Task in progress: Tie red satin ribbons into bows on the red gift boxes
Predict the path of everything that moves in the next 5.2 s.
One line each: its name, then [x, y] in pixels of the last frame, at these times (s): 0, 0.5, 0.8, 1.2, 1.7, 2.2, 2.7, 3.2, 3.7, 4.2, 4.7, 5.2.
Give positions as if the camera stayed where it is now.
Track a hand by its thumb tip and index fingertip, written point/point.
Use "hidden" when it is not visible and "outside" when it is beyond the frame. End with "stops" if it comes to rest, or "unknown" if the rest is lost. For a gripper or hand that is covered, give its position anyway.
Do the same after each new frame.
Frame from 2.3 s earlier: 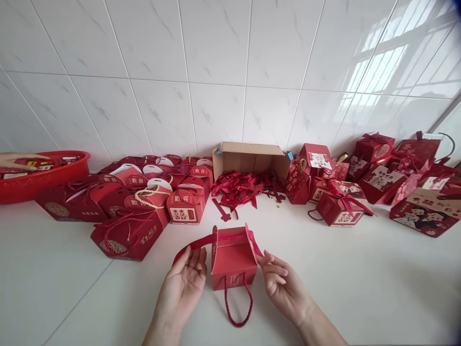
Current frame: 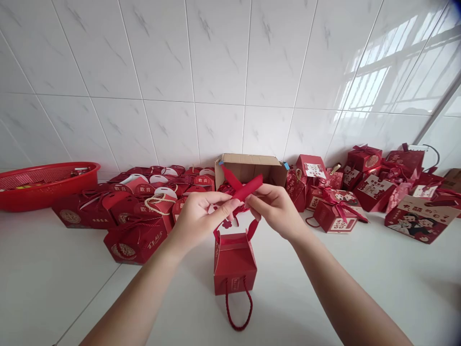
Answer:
red gift box with double-happiness print and cord handle: [235, 265] [235, 265] [235, 265] [235, 264] [237, 264] [237, 264] [238, 269] [239, 271] [235, 271] [234, 275] stops
red satin ribbon: [241, 194] [233, 209] [231, 208] [234, 235] [236, 248] [237, 250] [237, 251] [241, 247] [240, 250] [238, 249] [238, 243] [232, 245]
left hand: [239, 201]/[239, 216] [229, 206]/[235, 196] [226, 196]/[236, 191] [186, 231]/[186, 219] [199, 250]/[197, 246] [224, 249]/[217, 264] [219, 248]/[215, 241] [232, 238]/[229, 223] [220, 250]/[216, 262] [245, 232]/[242, 254] [233, 248]/[235, 244] [230, 250]/[227, 252]
right hand: [246, 196]/[237, 199] [245, 210]/[230, 213] [246, 210]/[228, 209] [286, 228]/[283, 233] [284, 235]/[281, 230] [257, 248]/[266, 264] [272, 246]/[274, 258] [247, 254]/[240, 238] [239, 250]/[235, 260] [236, 256]/[235, 263] [235, 245]/[249, 261] [235, 248]/[236, 247]

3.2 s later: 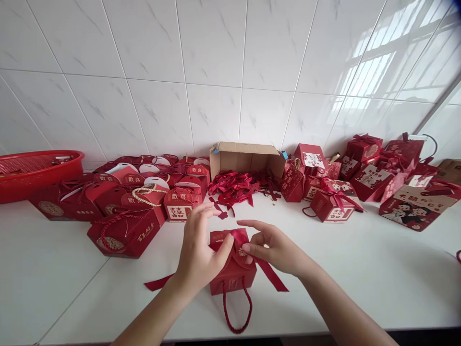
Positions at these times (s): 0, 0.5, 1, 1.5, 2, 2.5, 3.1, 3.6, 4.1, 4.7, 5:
red gift box with double-happiness print and cord handle: [233, 265] [230, 264] [227, 270] [229, 268] [227, 268] [228, 270] [224, 272] [228, 277] [226, 281] [229, 277] [229, 277]
red satin ribbon: [236, 239] [235, 242] [232, 242] [233, 236] [227, 237] [227, 239] [230, 238] [235, 251] [224, 252] [219, 267] [219, 267]
left hand: [226, 230]/[223, 215] [213, 243]/[209, 254] [240, 224]/[236, 248] [227, 241]/[230, 237] [224, 242]/[221, 245] [223, 238]/[225, 240] [225, 244]/[227, 243] [227, 250]/[232, 251] [219, 246]/[231, 253] [218, 254]/[220, 254] [224, 249]/[221, 254]
right hand: [242, 247]/[235, 230] [234, 243]/[229, 253] [230, 249]/[229, 256] [229, 237]/[244, 253] [229, 241]/[230, 240] [229, 243]/[230, 256] [229, 238]/[228, 254] [239, 244]/[244, 253] [240, 256]/[220, 257] [241, 260]/[217, 265] [241, 259]/[217, 266]

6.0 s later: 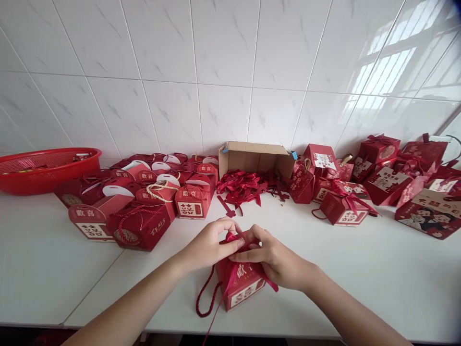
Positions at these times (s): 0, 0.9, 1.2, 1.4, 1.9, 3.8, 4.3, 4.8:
red gift box with double-happiness print and cord handle: [241, 275] [243, 272] [244, 272] [244, 272] [243, 273] [343, 262] [436, 236] [436, 236]
red satin ribbon: [235, 250] [246, 249] [248, 248] [248, 247] [248, 248] [353, 253] [443, 220] [443, 220]
left hand: [243, 241]/[234, 242] [248, 244]/[232, 248] [249, 245]/[240, 251] [248, 246]/[240, 250] [250, 247]/[230, 251] [246, 252]/[250, 230] [211, 240]/[207, 221] [148, 235]/[142, 218]
right hand: [253, 258]/[230, 264] [253, 237]/[258, 238] [261, 232]/[274, 234] [263, 229]/[263, 231] [252, 235]/[262, 247] [352, 271]/[371, 232] [383, 270]/[389, 263] [385, 270]/[385, 265]

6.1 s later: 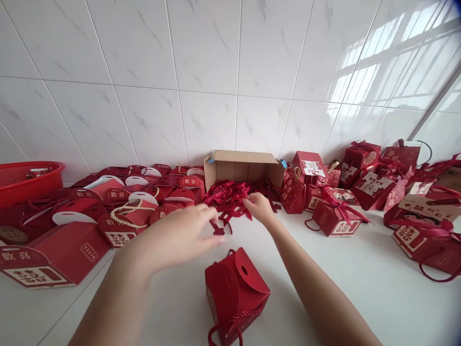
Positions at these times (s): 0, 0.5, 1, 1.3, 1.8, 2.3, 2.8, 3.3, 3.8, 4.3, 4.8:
red gift box with gold lettering and twisted cord handle: [236, 296] [247, 288] [230, 264] [231, 264] [230, 265] [229, 267] [228, 267] [227, 267] [229, 264] [233, 259] [232, 260]
red satin ribbon: [243, 205] [308, 186] [297, 267] [287, 255] [287, 259] [280, 256] [276, 252] [272, 249] [255, 252] [290, 213] [249, 242]
left hand: [222, 236]/[216, 233] [237, 322]/[250, 279] [229, 274]/[231, 238] [231, 270]/[234, 244] [235, 266]/[236, 239] [234, 254]/[229, 250] [238, 242]/[230, 248] [235, 230]/[234, 239] [230, 238]/[215, 242] [224, 235]/[221, 239] [219, 222]/[224, 222]
right hand: [244, 199]/[244, 205] [382, 156]/[357, 167] [282, 213]/[286, 225] [261, 233]/[272, 246] [253, 234]/[265, 247] [250, 232]/[256, 244] [250, 239]/[255, 248] [250, 229]/[254, 229] [246, 209]/[247, 216] [359, 164]/[353, 173] [231, 226]/[245, 230]

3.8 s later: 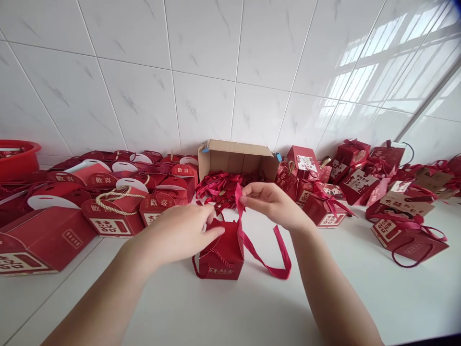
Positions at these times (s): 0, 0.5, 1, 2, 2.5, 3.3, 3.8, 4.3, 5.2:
red gift box with gold lettering and twisted cord handle: [221, 253] [225, 248] [224, 249] [228, 257] [229, 253] [226, 248] [227, 248] [227, 240] [224, 239]
red satin ribbon: [249, 240] [284, 204] [242, 232] [243, 245] [235, 231] [237, 226] [240, 232] [234, 217] [237, 216]
left hand: [223, 227]/[207, 231] [217, 225]/[214, 229] [212, 212]/[217, 212] [212, 222]/[210, 225] [191, 192]/[195, 179] [187, 235]/[197, 233] [188, 260]/[195, 264] [205, 239]/[217, 203] [188, 172]/[195, 177]
right hand: [241, 199]/[241, 206] [355, 157]/[349, 165] [224, 216]/[238, 221] [217, 222]/[222, 230] [253, 242]/[260, 234] [253, 225]/[258, 230] [255, 225]/[258, 232] [250, 240]/[244, 218] [277, 166]/[265, 164]

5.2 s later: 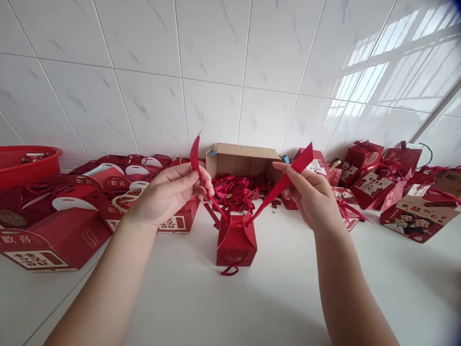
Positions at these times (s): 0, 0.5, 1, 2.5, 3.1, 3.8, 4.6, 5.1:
red gift box with gold lettering and twisted cord handle: [236, 242] [235, 246] [241, 252] [236, 282] [238, 282] [235, 297] [238, 288] [238, 286]
red satin ribbon: [249, 219] [247, 221] [254, 226] [257, 200] [241, 204] [238, 223] [235, 261] [236, 263]
left hand: [201, 175]/[208, 181] [200, 173]/[208, 177] [198, 174]/[210, 179] [252, 206]/[255, 226] [240, 196]/[243, 205] [175, 260]/[182, 216] [223, 265]/[213, 260] [218, 271]/[200, 282]
right hand: [288, 170]/[275, 167] [301, 163]/[292, 166] [320, 165]/[307, 157] [257, 214]/[253, 197] [267, 205]/[243, 214] [300, 225]/[292, 209] [251, 253]/[256, 261] [257, 252]/[277, 267]

